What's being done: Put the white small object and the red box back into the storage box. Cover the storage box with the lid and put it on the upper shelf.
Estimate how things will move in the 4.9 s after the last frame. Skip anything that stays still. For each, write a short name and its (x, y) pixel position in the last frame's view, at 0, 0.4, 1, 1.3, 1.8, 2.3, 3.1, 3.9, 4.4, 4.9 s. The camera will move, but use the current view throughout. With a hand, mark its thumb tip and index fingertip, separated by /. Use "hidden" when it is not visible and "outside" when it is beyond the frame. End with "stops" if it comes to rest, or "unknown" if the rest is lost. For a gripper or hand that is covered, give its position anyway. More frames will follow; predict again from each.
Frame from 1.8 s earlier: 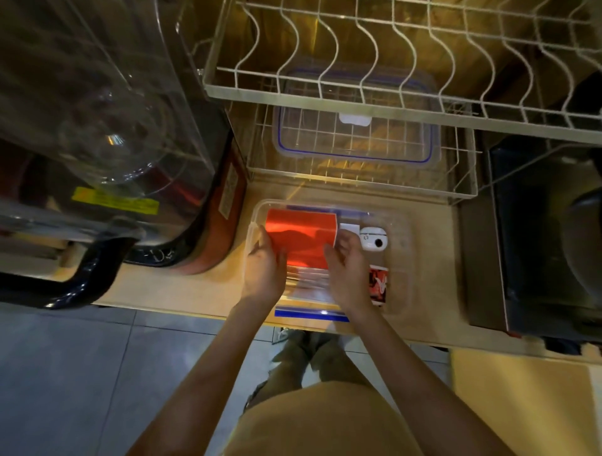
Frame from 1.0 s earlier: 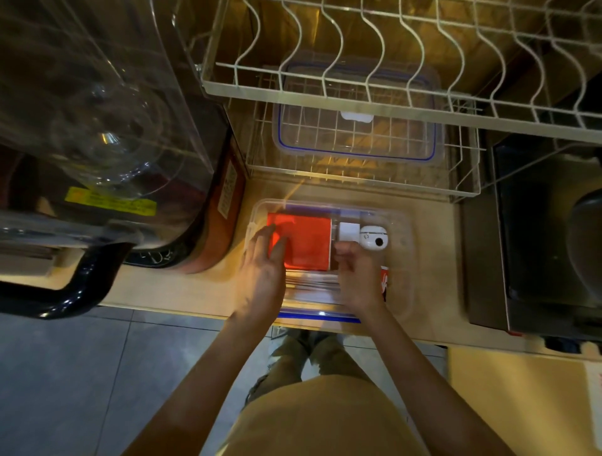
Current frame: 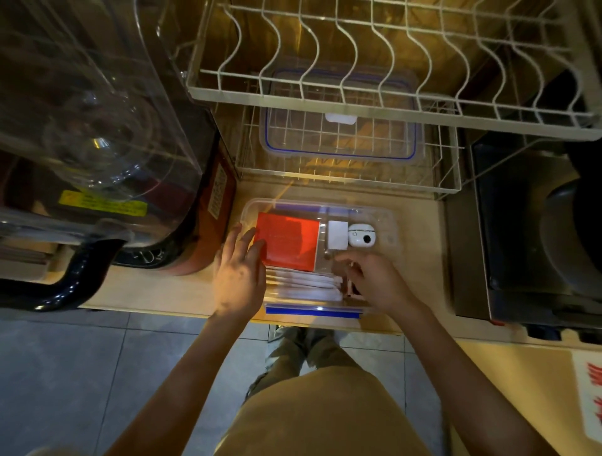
clear lid with blue rim: (340, 116) (340, 116) (340, 116) (341, 119) (353, 158) (336, 247) (316, 246) (325, 247) stops
left hand: (260, 259)/(261, 244) (289, 222)/(289, 206) (316, 165)/(309, 119) (295, 172)/(304, 140) (286, 166)/(285, 168) (281, 207)/(265, 167) (243, 237)/(234, 229) (259, 229)/(246, 233) (257, 233)/(246, 237) (255, 235)/(249, 236)
right hand: (346, 265)/(330, 259) (384, 223)/(373, 215) (395, 172)/(398, 128) (405, 177)/(395, 142) (420, 180)/(458, 137) (411, 231)/(406, 222) (386, 223)/(379, 211) (396, 231)/(402, 210) (394, 229)/(400, 216) (303, 200)/(330, 211)

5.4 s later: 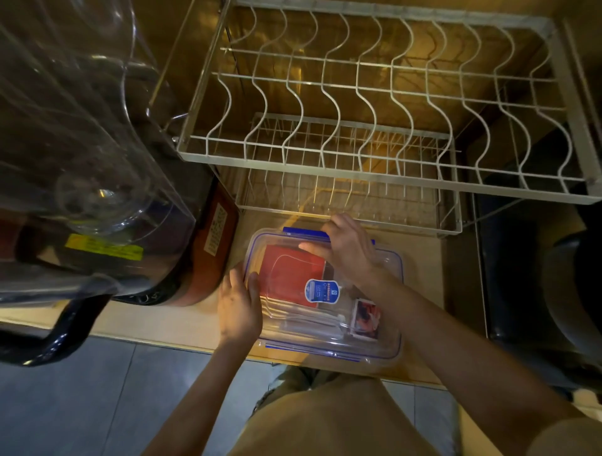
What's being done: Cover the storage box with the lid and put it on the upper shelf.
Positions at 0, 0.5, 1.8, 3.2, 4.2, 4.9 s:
red box: (291, 275) (291, 275) (291, 275) (288, 294) outside (298, 39)
clear lid with blue rim: (322, 292) (321, 292) (321, 294) (343, 308) outside (357, 6)
clear storage box with blue latches: (321, 299) (321, 299) (321, 299) (336, 339) (376, 63) (345, 76)
left hand: (251, 275)/(245, 275) (250, 274)/(244, 272) (252, 270)/(243, 267) (240, 273)/(231, 278) outside outside
right hand: (303, 244)/(329, 240) (311, 249)/(321, 229) (313, 360)/(315, 309) (449, 321)/(447, 338) outside outside/(497, 45)

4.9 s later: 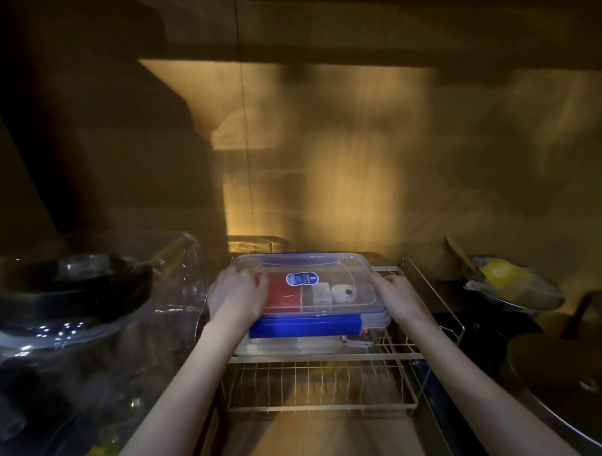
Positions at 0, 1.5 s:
red box: (278, 291) (278, 267)
clear lid with blue rim: (303, 281) (300, 254)
clear storage box with blue latches: (303, 307) (300, 277)
left hand: (267, 271)/(253, 273) (292, 237)/(285, 236)
right hand: (366, 273)/(364, 288) (355, 235)/(353, 232)

